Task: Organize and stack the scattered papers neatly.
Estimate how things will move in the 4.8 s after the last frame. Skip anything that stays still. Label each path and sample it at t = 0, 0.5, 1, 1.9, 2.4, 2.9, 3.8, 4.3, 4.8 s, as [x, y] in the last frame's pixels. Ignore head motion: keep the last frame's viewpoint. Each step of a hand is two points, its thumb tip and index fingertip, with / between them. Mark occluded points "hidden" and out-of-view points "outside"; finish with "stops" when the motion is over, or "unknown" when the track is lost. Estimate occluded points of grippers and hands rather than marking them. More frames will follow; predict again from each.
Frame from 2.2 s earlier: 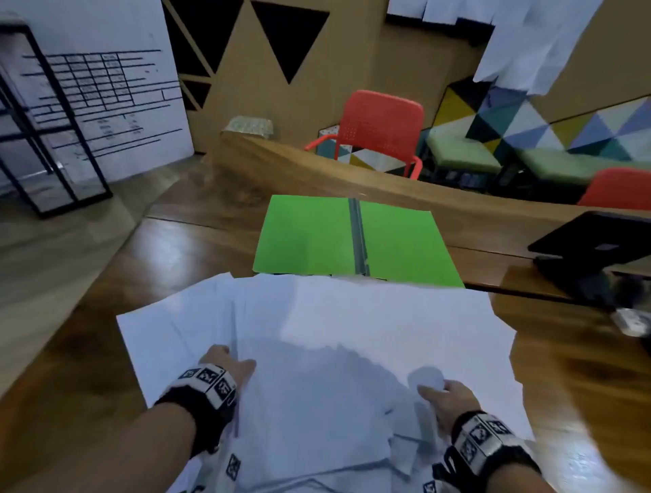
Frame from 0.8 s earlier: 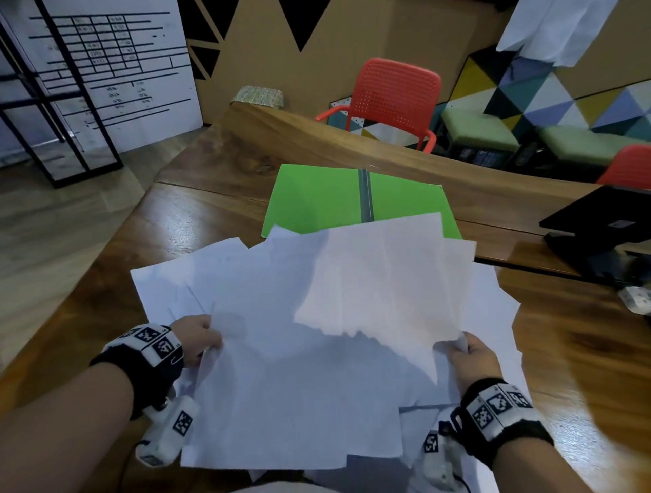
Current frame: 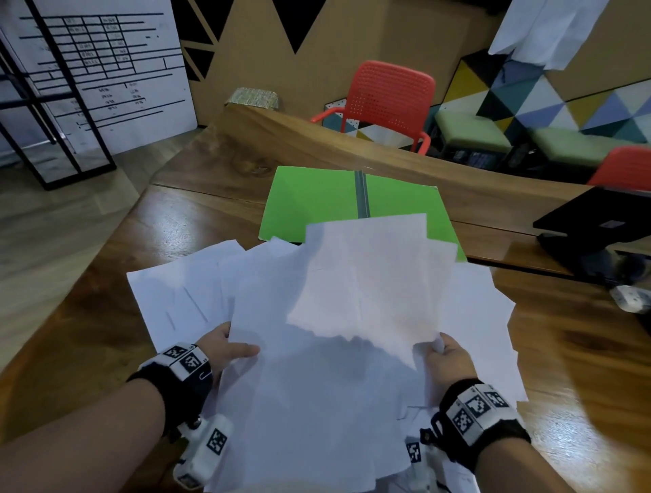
stack of white papers: [331, 351] [323, 360] [312, 353] [318, 351] [325, 351] [313, 351] [313, 358] [315, 357] [310, 354]
left hand: [263, 358]/[258, 342] [264, 354]/[248, 346] [267, 352]/[256, 346] [257, 345]/[223, 343] [259, 347]/[231, 345] [258, 348]/[232, 342] [265, 357]/[233, 350] [255, 348]/[218, 333] [252, 353]/[228, 349]
right hand: [426, 349]/[418, 347] [403, 374]/[392, 365] [384, 381]/[389, 390] [460, 406]/[463, 399] [475, 395]/[487, 380] [549, 366]/[547, 359] [390, 365]/[392, 361] [444, 383]/[454, 383] [494, 303]/[495, 304]

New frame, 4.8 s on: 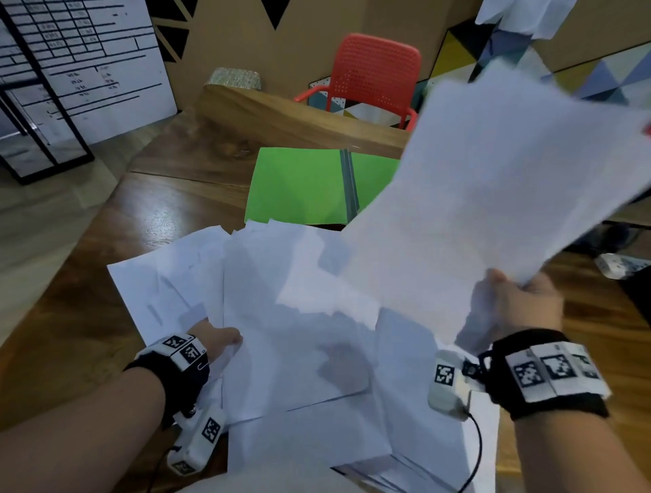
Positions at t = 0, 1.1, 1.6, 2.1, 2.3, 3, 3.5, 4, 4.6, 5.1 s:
stack of white papers: [300, 335] [308, 337] [307, 337] [304, 335] [305, 338] [325, 319] [342, 341] [349, 340] [350, 341] [342, 338]
left hand: [242, 338]/[219, 336] [260, 334]/[224, 325] [258, 336]/[222, 325] [253, 337]/[222, 320] [255, 339]/[234, 323] [275, 350]/[265, 347] [234, 321]/[196, 309] [229, 327]/[223, 324] [252, 331]/[254, 317] [256, 317]/[248, 311]
right hand: [480, 275]/[481, 276] [428, 367]/[439, 362] [433, 360]/[450, 362] [556, 251]/[561, 251] [511, 253]/[520, 252] [381, 329]/[406, 332] [384, 353]/[413, 355] [408, 353]/[431, 357] [414, 338]/[428, 348] [393, 346]/[413, 351]

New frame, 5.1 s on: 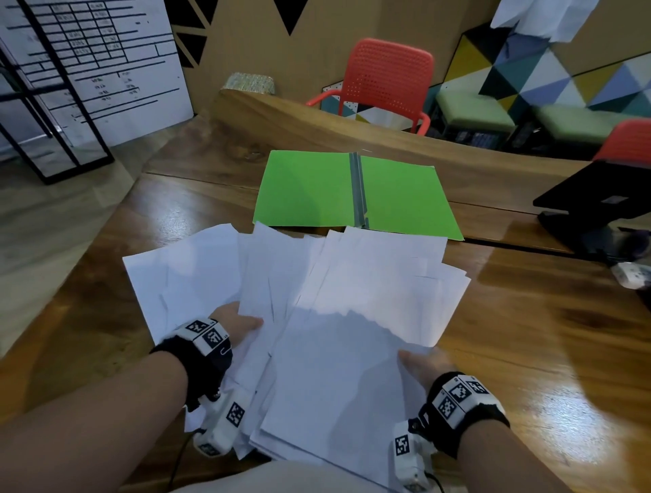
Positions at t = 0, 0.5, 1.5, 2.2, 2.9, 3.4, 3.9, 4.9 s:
stack of white papers: [346, 341] [350, 314] [340, 344] [341, 340] [341, 346] [344, 343] [341, 340] [348, 322]
left hand: [261, 316]/[254, 310] [291, 345]/[297, 318] [234, 301]/[226, 307] [291, 287]/[274, 278] [214, 320]/[199, 311] [220, 266]/[218, 253] [236, 159]/[206, 129] [254, 306]/[242, 289]
right hand: [397, 350]/[418, 356] [392, 343]/[408, 349] [392, 357]/[415, 364] [401, 320]/[408, 357] [377, 358]/[407, 365] [379, 362]/[408, 366] [384, 359]/[409, 369] [377, 340]/[390, 355]

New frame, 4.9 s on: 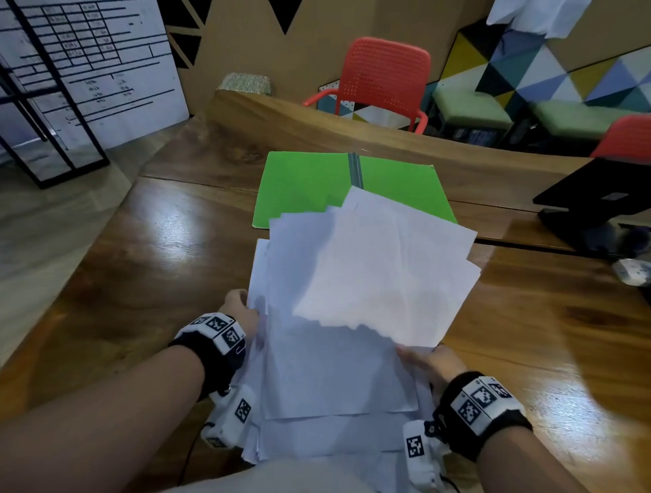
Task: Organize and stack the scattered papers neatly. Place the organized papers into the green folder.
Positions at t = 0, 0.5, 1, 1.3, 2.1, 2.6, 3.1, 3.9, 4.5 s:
stack of white papers: [351, 325] [344, 333] [380, 218] [374, 203] [366, 236] [373, 205] [356, 242] [345, 242] [356, 223]
left hand: [256, 311]/[243, 293] [305, 341]/[290, 311] [311, 247]/[309, 238] [304, 248]/[289, 228] [303, 262]/[289, 235] [300, 235]/[280, 210] [300, 235]/[289, 213] [298, 212]/[281, 197] [317, 181]/[303, 186]
right hand: [381, 343]/[394, 358] [374, 352]/[386, 355] [399, 264]/[425, 276] [396, 266]/[423, 254] [418, 287]/[425, 253] [414, 264]/[418, 249] [399, 260]/[418, 236] [406, 242]/[432, 204] [394, 240]/[405, 204]

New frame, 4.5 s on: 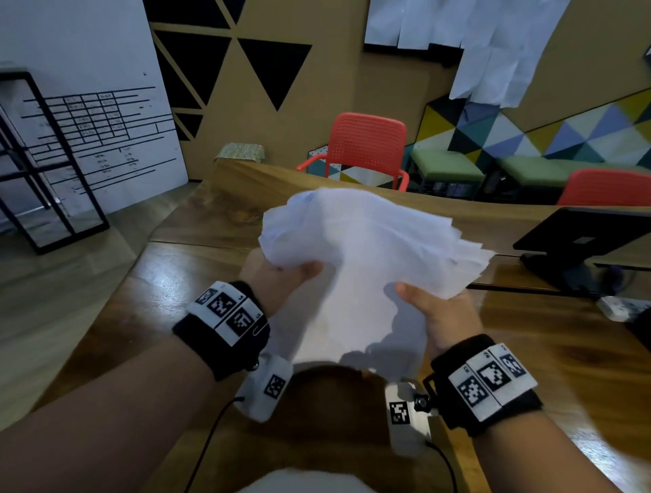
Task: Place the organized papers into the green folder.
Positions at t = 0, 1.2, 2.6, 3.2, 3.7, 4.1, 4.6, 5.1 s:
stack of white papers: [361, 280] [358, 297] [350, 294] [350, 304] [351, 300] stops
left hand: [326, 246]/[311, 249] [297, 218]/[299, 225] [338, 256]/[315, 247] [316, 253]/[310, 243] [291, 238]/[304, 232] [321, 249]/[303, 236] [311, 227]/[311, 226] [316, 257]/[310, 258]
right hand: [397, 295]/[401, 260] [423, 250]/[447, 239] [384, 270]/[405, 255] [408, 281]/[423, 256] [420, 234]/[421, 241] [415, 264]/[419, 245] [412, 242]/[431, 251] [399, 253]/[416, 260]

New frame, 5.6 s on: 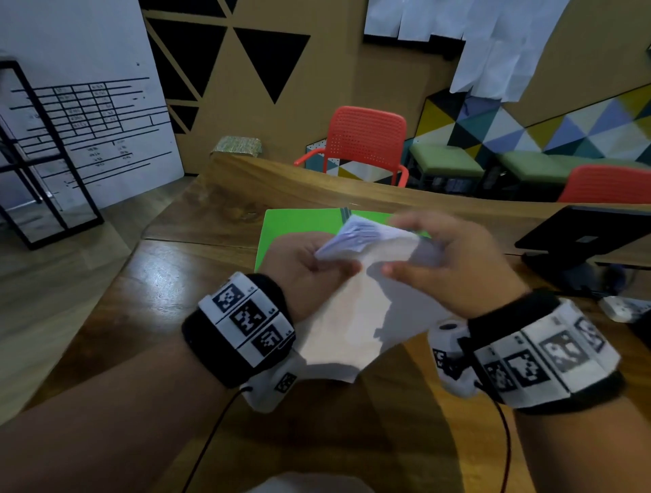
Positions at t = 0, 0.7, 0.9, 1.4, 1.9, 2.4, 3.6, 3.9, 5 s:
stack of white papers: [361, 295] [358, 283] [352, 317] [349, 317] [349, 318] [352, 302] [345, 312] [340, 315] [358, 308]
left hand: [357, 259]/[352, 269] [283, 302]/[282, 304] [292, 297]/[283, 292] [285, 275]/[274, 265] [275, 265]/[272, 258] [296, 275]/[285, 279] [284, 279]/[272, 274] [284, 275]/[245, 238] [315, 233]/[323, 233]
right hand: [375, 264]/[382, 232] [424, 291]/[428, 283] [422, 297]/[425, 301] [421, 287]/[431, 290] [439, 282]/[435, 286] [409, 296]/[424, 288] [401, 303]/[419, 288] [393, 303]/[414, 295] [419, 247]/[425, 272]

